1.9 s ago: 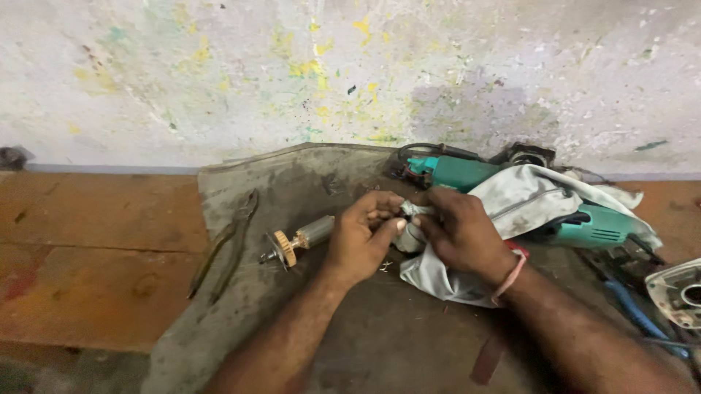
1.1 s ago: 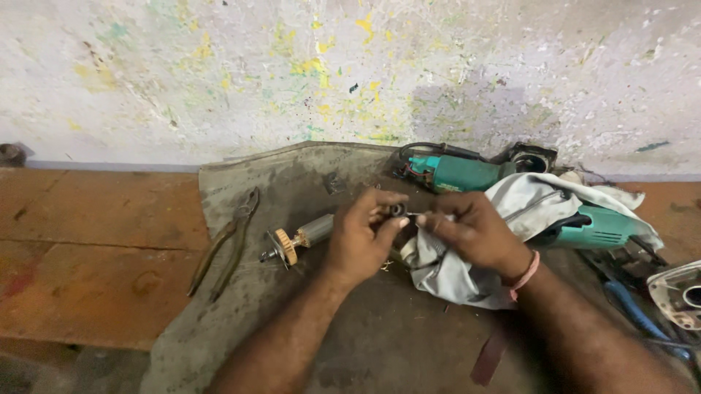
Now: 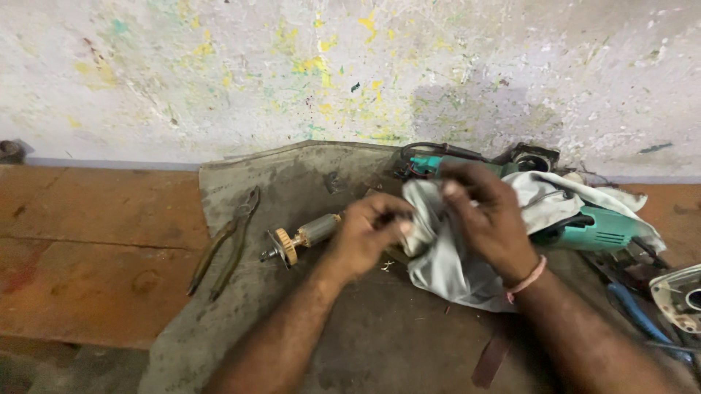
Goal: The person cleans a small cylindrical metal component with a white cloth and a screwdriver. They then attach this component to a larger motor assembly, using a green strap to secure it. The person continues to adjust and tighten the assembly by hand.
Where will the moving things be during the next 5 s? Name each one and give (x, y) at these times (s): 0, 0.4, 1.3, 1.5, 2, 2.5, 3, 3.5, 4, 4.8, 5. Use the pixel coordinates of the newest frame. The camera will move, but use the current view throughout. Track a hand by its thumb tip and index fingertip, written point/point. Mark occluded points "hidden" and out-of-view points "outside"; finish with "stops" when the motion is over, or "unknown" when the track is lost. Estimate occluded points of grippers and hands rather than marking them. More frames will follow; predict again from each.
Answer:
small cylindrical metal component: (390, 218) (379, 197) hidden hidden (402, 211) (404, 211) stops
white cloth: (466, 241) (453, 231) (495, 209) (494, 209) (500, 212) (501, 210) (502, 210) (506, 210) (507, 212) (509, 210) (510, 206)
left hand: (406, 224)/(409, 211) (389, 203)/(386, 193) (383, 205)/(390, 200) (392, 209)/(396, 208) (399, 225)/(402, 201) (401, 212)/(398, 233) (405, 224)/(408, 204) (395, 211)/(402, 228) (409, 224)/(413, 195) (399, 208)/(403, 227) (398, 203)/(394, 233)
right hand: (448, 185)/(446, 173) (441, 240)/(454, 239) (416, 244)/(400, 208) (413, 242)/(401, 215) (418, 229)/(407, 217) (425, 242)/(413, 221) (421, 237)/(413, 224) (413, 243)/(411, 231) (422, 229)/(416, 220) (419, 241)/(418, 228) (424, 240)/(414, 227)

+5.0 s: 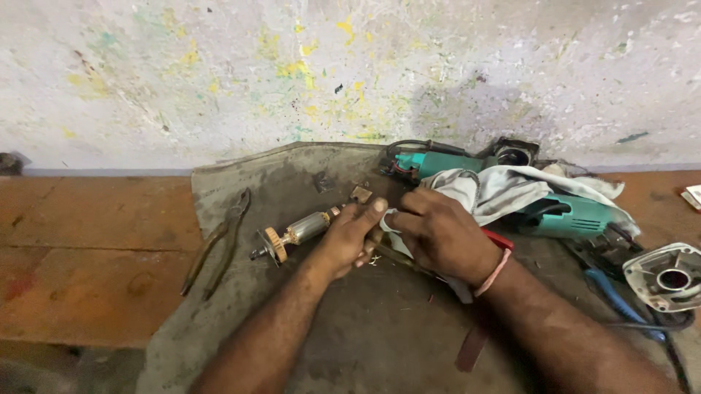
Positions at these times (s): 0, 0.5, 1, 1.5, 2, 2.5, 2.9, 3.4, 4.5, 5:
left hand: (380, 202)/(378, 232) (387, 217)/(393, 198) (384, 209)/(387, 203) (384, 215)/(391, 202) (381, 206)/(386, 223) (373, 198)/(384, 220) (376, 208)/(376, 191) (381, 218)/(375, 179) (386, 215)/(391, 199) (377, 203)/(377, 220)
right hand: (405, 237)/(395, 224) (404, 222)/(398, 218) (396, 227)/(392, 218) (397, 227)/(390, 214) (397, 236)/(388, 222) (400, 232)/(390, 212) (402, 217)/(395, 206) (414, 207)/(412, 197) (392, 229)/(392, 222) (400, 237)/(394, 221)

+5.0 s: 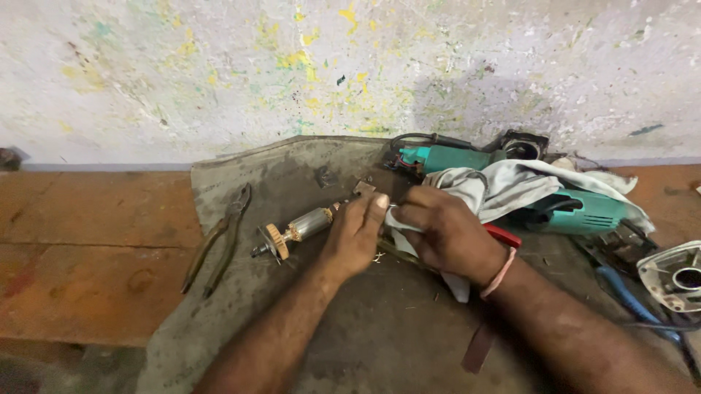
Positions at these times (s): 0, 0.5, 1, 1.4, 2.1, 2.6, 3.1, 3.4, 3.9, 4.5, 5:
small cylindrical metal component: (395, 203) (398, 202) (394, 203) (392, 206) (390, 211) (391, 212) (393, 214) (399, 214) (374, 193) (368, 195) (376, 202)
white cloth: (491, 194) (494, 193) (492, 197) (489, 195) (532, 174) (511, 185) (538, 182) stops
olive-handled screwdriver: (402, 254) (402, 254) (402, 254) (402, 254) (402, 254) (402, 254) (402, 254) (402, 254) (410, 260) (402, 239) (439, 199)
left hand: (382, 198)/(382, 216) (395, 219)/(399, 193) (391, 209)/(397, 197) (386, 204)/(381, 220) (379, 204)/(393, 211) (378, 217)/(393, 194) (381, 213)/(395, 186) (385, 219)/(395, 189) (365, 201)/(373, 175) (374, 208)/(372, 186) (383, 215)/(377, 193)
right hand: (406, 234)/(400, 218) (407, 220)/(403, 213) (402, 226)/(403, 218) (401, 233)/(402, 222) (592, 120)/(610, 121) (547, 135)/(571, 115) (391, 233)/(390, 204) (397, 232)/(400, 206) (402, 251)/(413, 225) (427, 254)/(408, 226) (431, 214)/(440, 194)

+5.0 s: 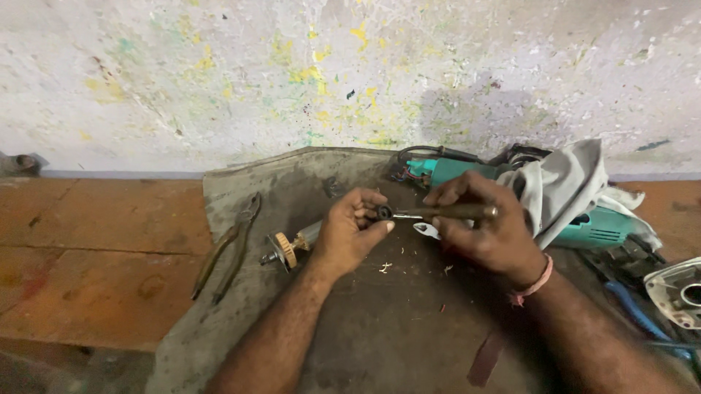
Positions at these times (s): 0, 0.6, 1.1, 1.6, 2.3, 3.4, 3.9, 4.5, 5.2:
olive-handled screwdriver: (449, 211) (438, 241) (442, 221) (443, 217) (435, 234) (435, 235) (441, 224) (434, 237) (462, 202)
right hand: (439, 225)/(447, 205) (423, 247)/(407, 232) (417, 233)/(420, 220) (416, 228)/(418, 214) (415, 238)/(411, 224) (416, 240)/(412, 224) (414, 229)/(419, 216) (414, 242)/(414, 226) (444, 200)/(433, 192)

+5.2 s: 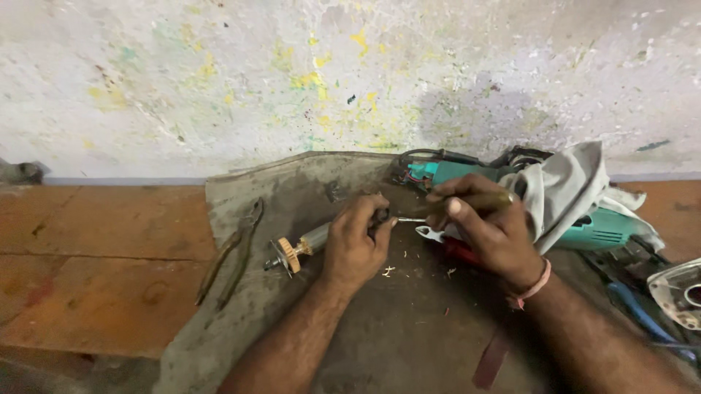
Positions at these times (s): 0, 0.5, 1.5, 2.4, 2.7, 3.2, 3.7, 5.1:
olive-handled screwdriver: (466, 204) (457, 225) (440, 233) (450, 222) (449, 226) (470, 211) (460, 212) (447, 237)
right hand: (447, 201)/(435, 194) (428, 231)/(427, 217) (411, 235)/(414, 219) (416, 225)/(422, 223) (414, 230)/(423, 222) (447, 205)/(441, 210) (432, 215)/(431, 202) (419, 238)/(414, 225)

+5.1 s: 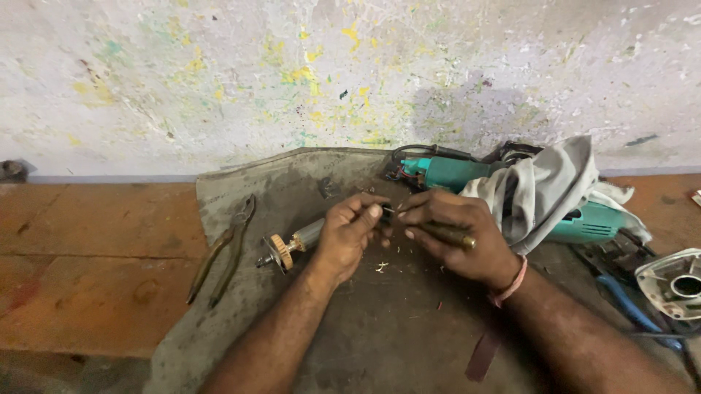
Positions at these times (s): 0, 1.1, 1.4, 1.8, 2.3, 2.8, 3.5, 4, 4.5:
small cylindrical metal component: (386, 211) (384, 205) (384, 210) (384, 211) (388, 214) (373, 201) (379, 202) (393, 212) (409, 221)
white cloth: (539, 193) (539, 193) (539, 193) (539, 193) (539, 193) (539, 193) (507, 189) (500, 204) (510, 206)
olive-handled screwdriver: (438, 231) (467, 196) (461, 196) (456, 205) (453, 213) (401, 251) (403, 269) stops
left hand: (379, 210)/(386, 204) (385, 216)/(387, 192) (387, 217)/(382, 205) (391, 224)/(381, 215) (394, 225)/(386, 218) (381, 209)/(376, 207) (379, 214)/(379, 206) (395, 225)/(397, 221) (402, 230)/(403, 224)
right hand: (411, 233)/(406, 220) (442, 194)/(432, 188) (431, 206)/(429, 195) (420, 214)/(420, 203) (416, 221)/(414, 210) (402, 279)/(419, 264) (567, 136)/(578, 149) (393, 228)/(397, 207) (427, 204)/(433, 201)

